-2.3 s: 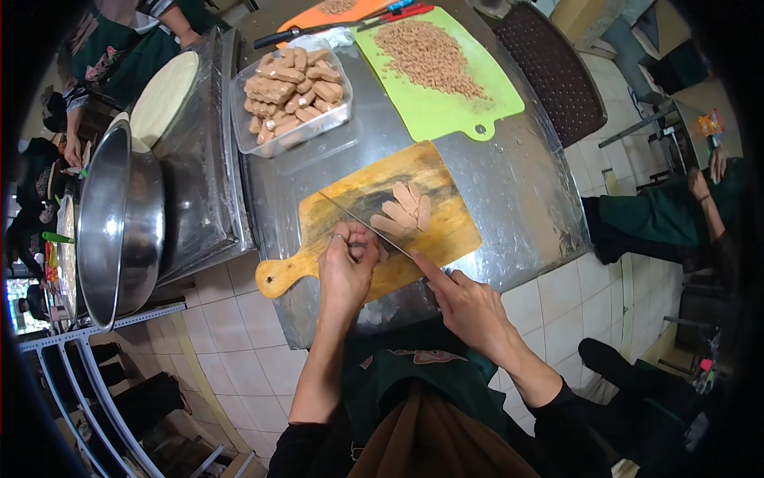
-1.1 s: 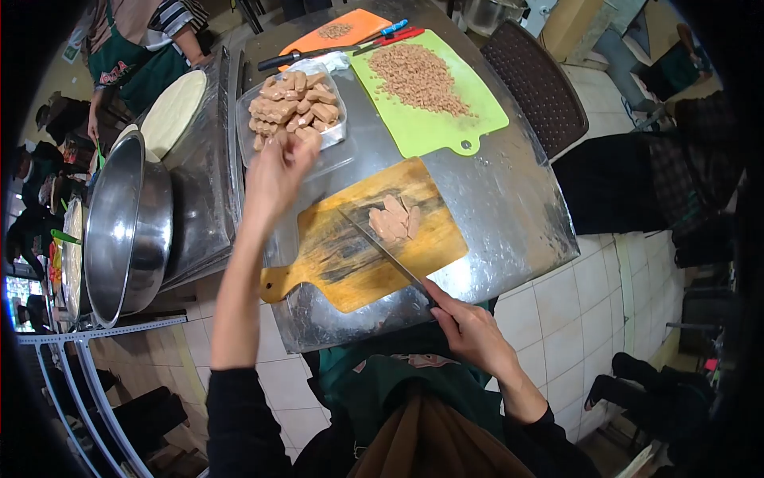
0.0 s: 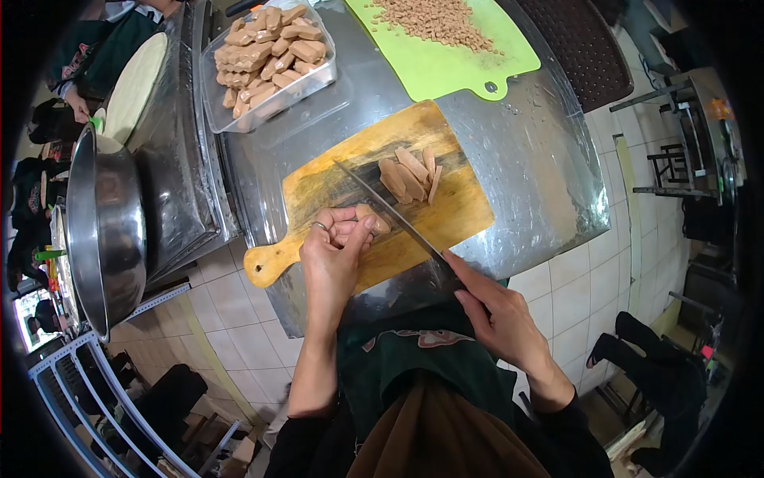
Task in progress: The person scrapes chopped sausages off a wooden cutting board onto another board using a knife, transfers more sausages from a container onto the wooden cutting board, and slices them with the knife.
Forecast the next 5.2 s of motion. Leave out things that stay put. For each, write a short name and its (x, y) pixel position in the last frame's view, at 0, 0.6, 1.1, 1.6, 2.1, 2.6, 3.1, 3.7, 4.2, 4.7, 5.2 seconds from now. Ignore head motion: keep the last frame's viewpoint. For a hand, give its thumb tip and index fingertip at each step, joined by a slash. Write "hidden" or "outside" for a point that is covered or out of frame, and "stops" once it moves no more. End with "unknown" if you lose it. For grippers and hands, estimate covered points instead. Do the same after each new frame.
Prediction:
black-handled kitchen knife: (406, 225) (405, 250) (403, 250) (386, 233) (395, 232) (399, 228) (399, 243) (380, 228) (370, 218) (388, 230) (431, 195)
left hand: (370, 218)/(360, 214) (365, 224)/(358, 218) (366, 222)/(358, 216) (367, 224)/(359, 217) (366, 223)/(358, 216) (364, 222)/(358, 215) (363, 221)/(359, 214) (361, 221)/(359, 216) (361, 225)/(357, 218) (360, 222)/(358, 218) (367, 204)/(358, 192)
right hand: (460, 296)/(451, 250) (479, 335)/(454, 273) (477, 334)/(453, 270) (454, 306)/(430, 248) (458, 298)/(438, 251) (467, 293)/(441, 255) (459, 316)/(446, 273) (439, 292)/(419, 246) (425, 286)/(406, 239) (460, 290)/(432, 252) (478, 268)/(469, 225)

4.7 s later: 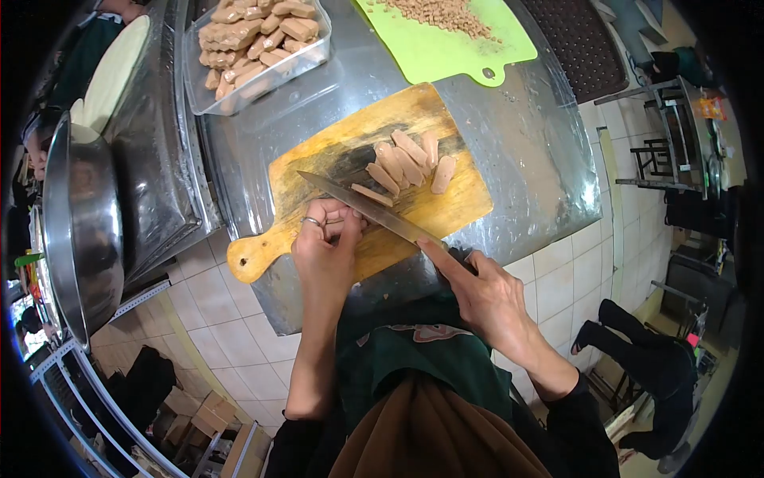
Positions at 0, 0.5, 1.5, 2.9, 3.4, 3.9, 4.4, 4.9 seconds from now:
black-handled kitchen knife: (384, 217) (433, 179) (424, 191) (394, 222) (398, 229) (397, 244) (387, 243) (367, 220)
short pink sausage: (362, 217) (376, 196) (377, 179) stops
left hand: (354, 209)/(352, 204) (362, 189)/(351, 178) (284, 12)/outside (357, 208)/(341, 194) (354, 212)/(340, 203) stops
right hand: (460, 279)/(433, 240) (482, 256)/(472, 211) (471, 274)/(466, 226) (447, 285)/(436, 241) (458, 298)/(446, 252) (463, 318)/(446, 267) (463, 325)/(439, 266) (435, 301)/(413, 238)

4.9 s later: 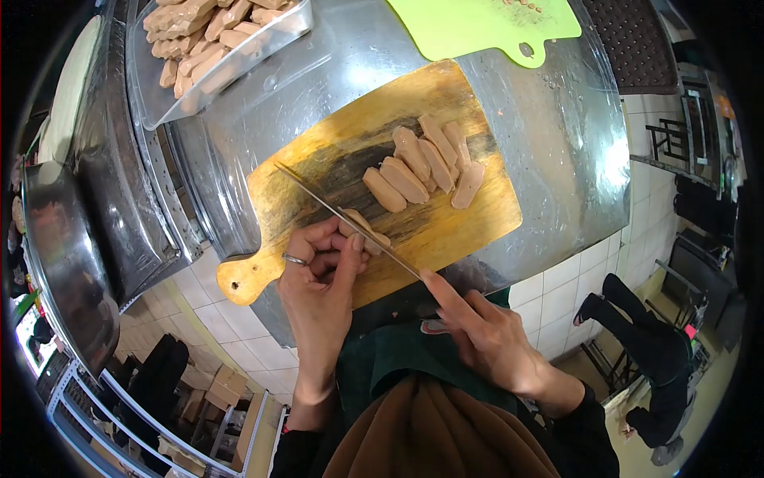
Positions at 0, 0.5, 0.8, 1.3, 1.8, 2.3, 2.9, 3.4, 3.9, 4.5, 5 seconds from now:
black-handled kitchen knife: (372, 239) (383, 246) (391, 249) (410, 247) (394, 269) (371, 252) (364, 239) (390, 246) (380, 238) (394, 256) (403, 255)
right hand: (449, 328)/(428, 271) (460, 325)/(443, 276) (465, 329)/(445, 287) (471, 315)/(462, 275) (469, 347)/(455, 305) (452, 331)/(428, 280) (444, 323)/(424, 275) (464, 320)/(449, 284) (451, 305)/(432, 266) (463, 329)/(457, 296) (466, 337)/(461, 300)

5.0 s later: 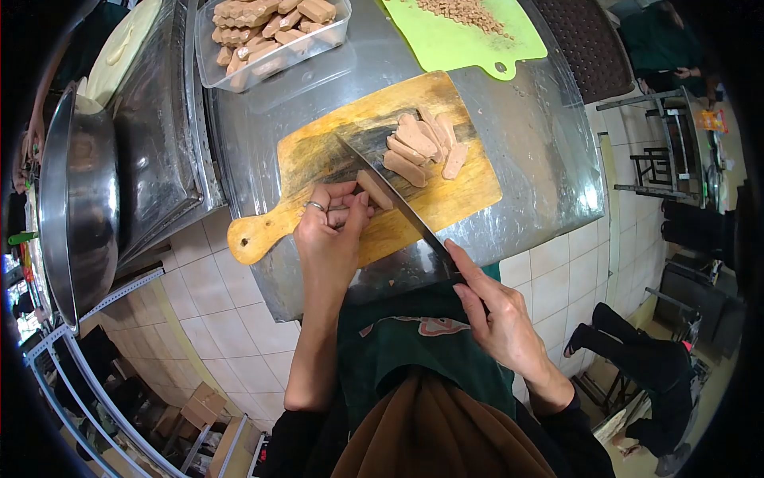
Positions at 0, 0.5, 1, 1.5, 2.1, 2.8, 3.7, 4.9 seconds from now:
black-handled kitchen knife: (403, 207) (422, 195) (458, 165) (475, 180) (447, 198) (440, 202) (422, 226) (403, 229)
short pink sausage: (372, 191) (373, 192) (395, 164) stops
short pink sausage: hidden hidden hidden hidden (324, 157) (324, 155) (384, 203) (386, 202)
left hand: (362, 194)/(355, 188) (369, 195)/(355, 182) (347, 126)/(336, 112) (288, 3)/outside (327, 162)/(312, 141) (319, 153)/(305, 137) (381, 200)/(370, 196) (378, 203)/(365, 200)
right hand: (460, 291)/(453, 242) (474, 282)/(469, 233) (503, 265)/(502, 217) (510, 276)/(514, 230) (492, 286)/(491, 239) (484, 289)/(484, 242) (483, 316)/(479, 266) (467, 312)/(453, 253)

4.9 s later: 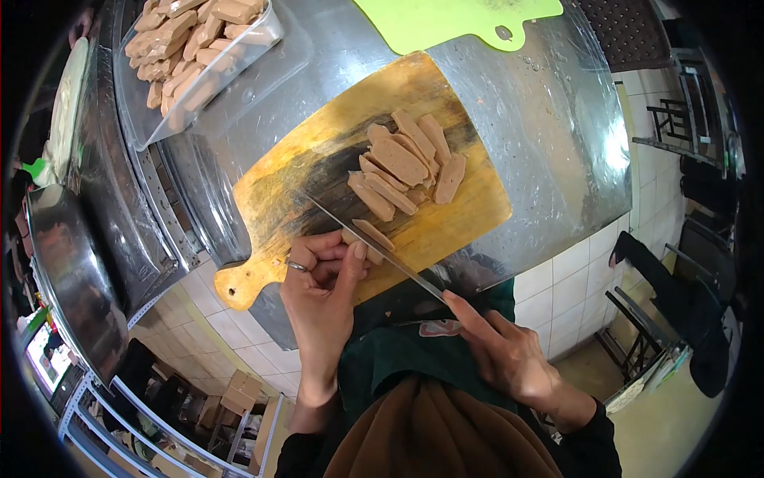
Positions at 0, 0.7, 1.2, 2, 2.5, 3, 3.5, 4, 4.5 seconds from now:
black-handled kitchen knife: (394, 259) (403, 263) (400, 276) (364, 243) (376, 229) (386, 267) (365, 249) (350, 233) (378, 257)
short pink sausage: (366, 241) (361, 253) (362, 247) (362, 246) (362, 262) (361, 263) (356, 255) (357, 256) (365, 269)
right hand: (470, 343)/(450, 294) (476, 341)/(460, 299) (479, 365)/(458, 315) (448, 326)/(424, 275) (460, 310)/(442, 267) (464, 342)/(448, 306) (437, 325)/(419, 280) (425, 311)/(406, 266) (451, 317)/(428, 284)

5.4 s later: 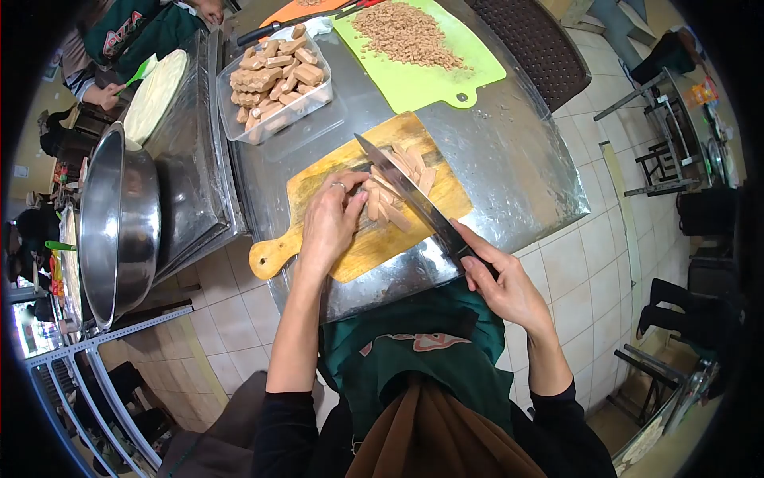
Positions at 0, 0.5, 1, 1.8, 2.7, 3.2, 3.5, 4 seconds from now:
black-handled kitchen knife: (417, 200) (398, 253) (404, 227) (392, 229) (390, 243) stops
thick sausage slice: hidden (340, 192) (335, 199) (357, 213) stops
left hand: (365, 194)/(363, 178) (340, 204)/(327, 199) (332, 209)/(326, 206) (353, 210)/(355, 219) stops
right hand: (466, 263)/(453, 223) (458, 310)/(444, 271) (451, 280)/(438, 241) (449, 294)/(436, 250) (442, 306)/(427, 256) stops

